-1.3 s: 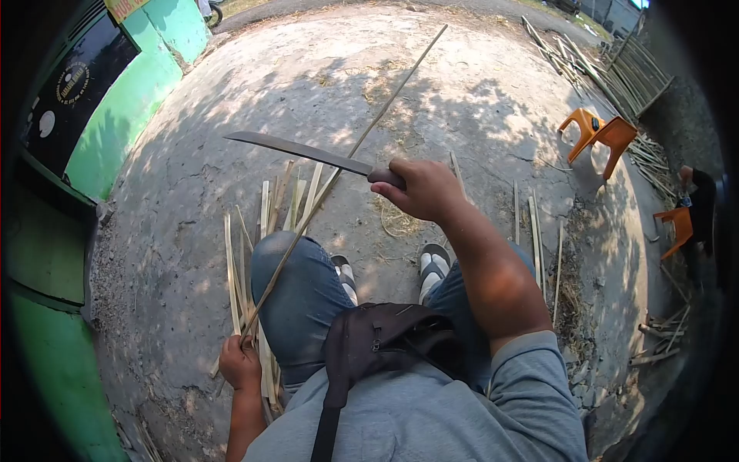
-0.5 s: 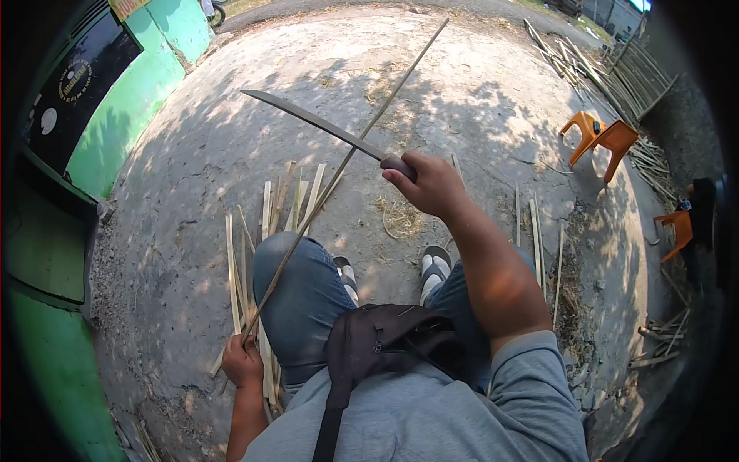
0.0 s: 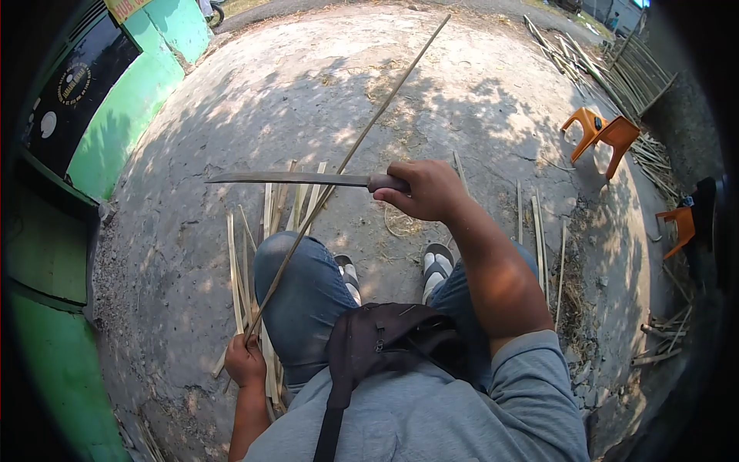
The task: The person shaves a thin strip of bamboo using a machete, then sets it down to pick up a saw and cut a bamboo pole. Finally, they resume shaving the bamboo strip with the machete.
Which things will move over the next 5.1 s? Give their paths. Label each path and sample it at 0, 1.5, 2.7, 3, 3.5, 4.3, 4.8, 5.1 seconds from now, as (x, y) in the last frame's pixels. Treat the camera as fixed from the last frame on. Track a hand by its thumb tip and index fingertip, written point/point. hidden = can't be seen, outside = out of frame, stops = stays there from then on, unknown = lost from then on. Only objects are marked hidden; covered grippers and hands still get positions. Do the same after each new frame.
machete with wooden handle: (308, 178) (306, 162) (341, 125) (294, 196) (295, 181) (303, 188) (287, 193) (299, 161)
long thin bamboo strip: (338, 172) (331, 170) (342, 176) (344, 182) (350, 178) (357, 166) (345, 161) (346, 161)
right hand: (378, 195)/(401, 185) (374, 195)/(397, 185) (386, 171)/(407, 169) (362, 210)/(384, 195) (364, 210)/(387, 196) (375, 202)/(398, 188) (363, 219)/(387, 200) (376, 193)/(401, 180)

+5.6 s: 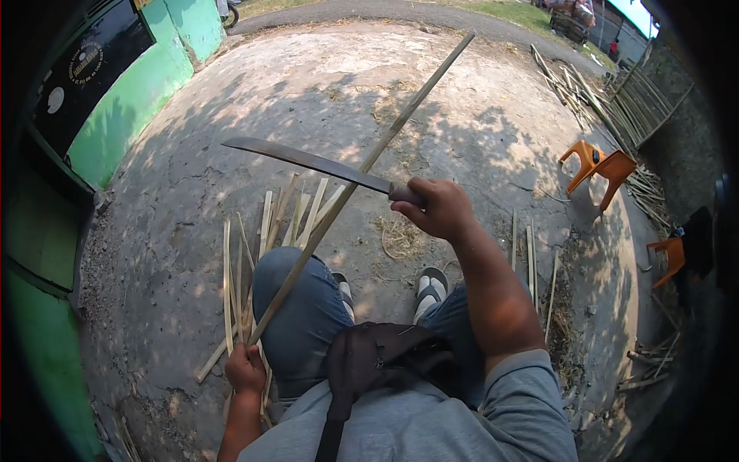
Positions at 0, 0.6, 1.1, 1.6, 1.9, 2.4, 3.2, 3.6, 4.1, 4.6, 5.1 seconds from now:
machete with wooden handle: (326, 165) (364, 127) (301, 223) (303, 186) (336, 154) (300, 231) (300, 231) (305, 200) (345, 141) (299, 231) (302, 193)
long thin bamboo strip: (354, 184) (354, 188) (349, 183) (344, 168) (346, 184) (349, 183) (349, 183) (348, 178) (347, 179) (346, 173) (342, 174)
right hand: (393, 208)/(416, 198) (411, 186)/(433, 185) (377, 236)/(398, 216) (386, 220)/(407, 210) (415, 192)/(424, 190) (388, 226)/(395, 219) (393, 226)/(399, 221) (397, 222)/(403, 216) (413, 197)/(420, 197) (393, 223)/(397, 216) (393, 218)/(398, 214)

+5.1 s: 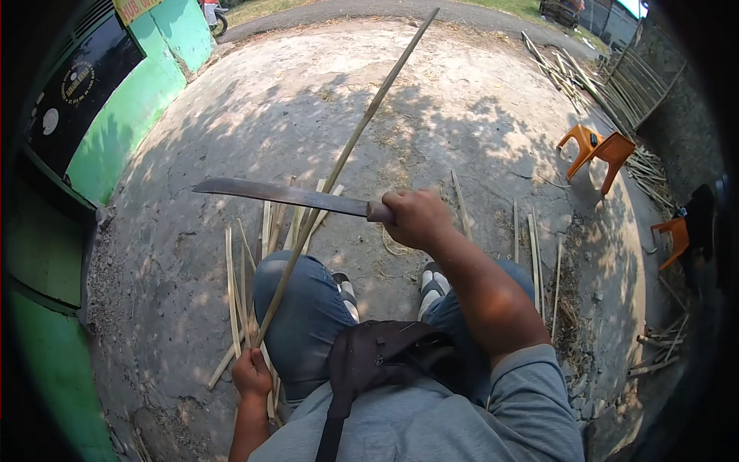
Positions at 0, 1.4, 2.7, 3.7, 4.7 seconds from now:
machete with wooden handle: (294, 196) (310, 199) (296, 216) (303, 209) (319, 161)
right hand: (386, 215)/(391, 211) (404, 207)/(412, 202) (392, 222)/(396, 217) (396, 212)/(401, 209) (402, 197)/(408, 196)

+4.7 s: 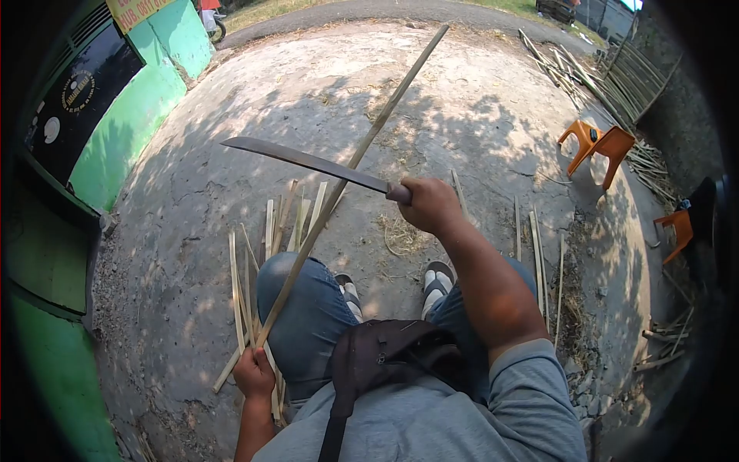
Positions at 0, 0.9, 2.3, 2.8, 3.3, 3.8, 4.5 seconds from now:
machete with wooden handle: (319, 164) (318, 172) (327, 158) (292, 231) (314, 184) (293, 239) (310, 228)
long thin bamboo strip: (343, 181) (341, 182) (341, 184) (337, 173) stops
right hand: (401, 198)/(407, 197) (400, 208)/(402, 204) (405, 196)/(409, 197) (386, 231)/(388, 226) (407, 203)/(411, 202) (387, 229)/(390, 224) (405, 214)/(408, 208)

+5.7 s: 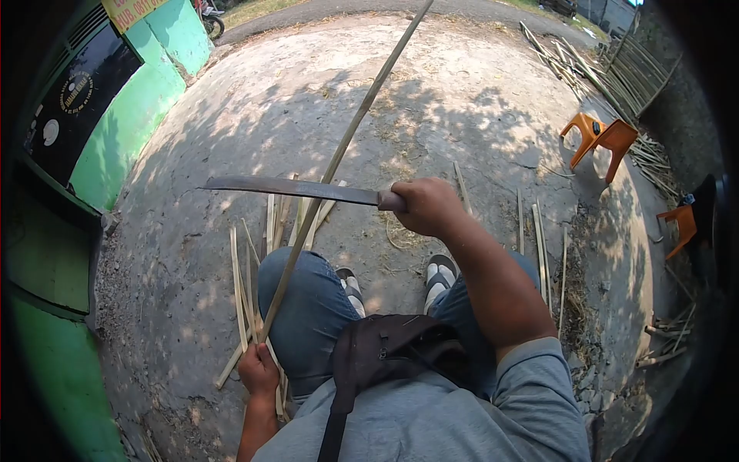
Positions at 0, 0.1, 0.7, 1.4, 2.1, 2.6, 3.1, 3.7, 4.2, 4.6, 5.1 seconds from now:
machete with wooden handle: (305, 188) (299, 222) (323, 158) (316, 171) (302, 214) (294, 203) (306, 196) (298, 228) (301, 190) (296, 224) (302, 223)
right hand: (398, 207)/(400, 202) (392, 218)/(393, 213) (408, 193)/(412, 190) (405, 198)/(407, 194) (398, 208)/(401, 204) (388, 213)/(392, 208) (403, 203)/(407, 199) (391, 215)/(394, 211) (395, 208)/(398, 202) (393, 217)/(394, 212) (397, 214)/(400, 206)

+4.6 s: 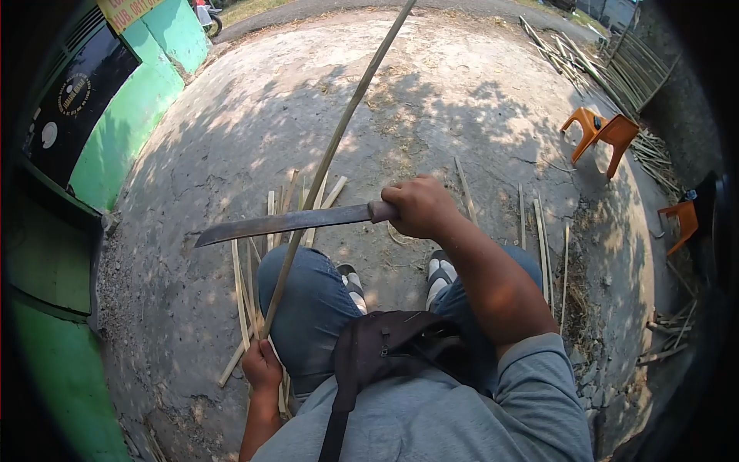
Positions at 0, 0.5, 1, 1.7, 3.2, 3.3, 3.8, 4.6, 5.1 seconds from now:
machete with wooden handle: (296, 221) (302, 219) (363, 116) (327, 153) (338, 131) (338, 117) (537, 119) (549, 329) (548, 330)
long thin bamboo strip: (326, 161) (326, 163) (335, 175) (343, 179) (354, 178) (342, 159) (278, 240) hidden hidden
left hand: (264, 339)/(266, 353) (265, 338)/(267, 351) (262, 340)/(260, 354) (257, 337)/(254, 353) (246, 340)/(240, 353) (241, 337)/(238, 348) (229, 367)/(214, 368) (264, 368)/(262, 367) (261, 374)/(256, 372)
right hand: (393, 211)/(394, 207) (397, 209)/(400, 201) (421, 176)/(426, 170) (407, 195)/(408, 190) (413, 175)/(422, 173) (414, 168)/(426, 167) (536, 191)/(542, 195) (544, 356)/(549, 360) (541, 359)/(546, 362)

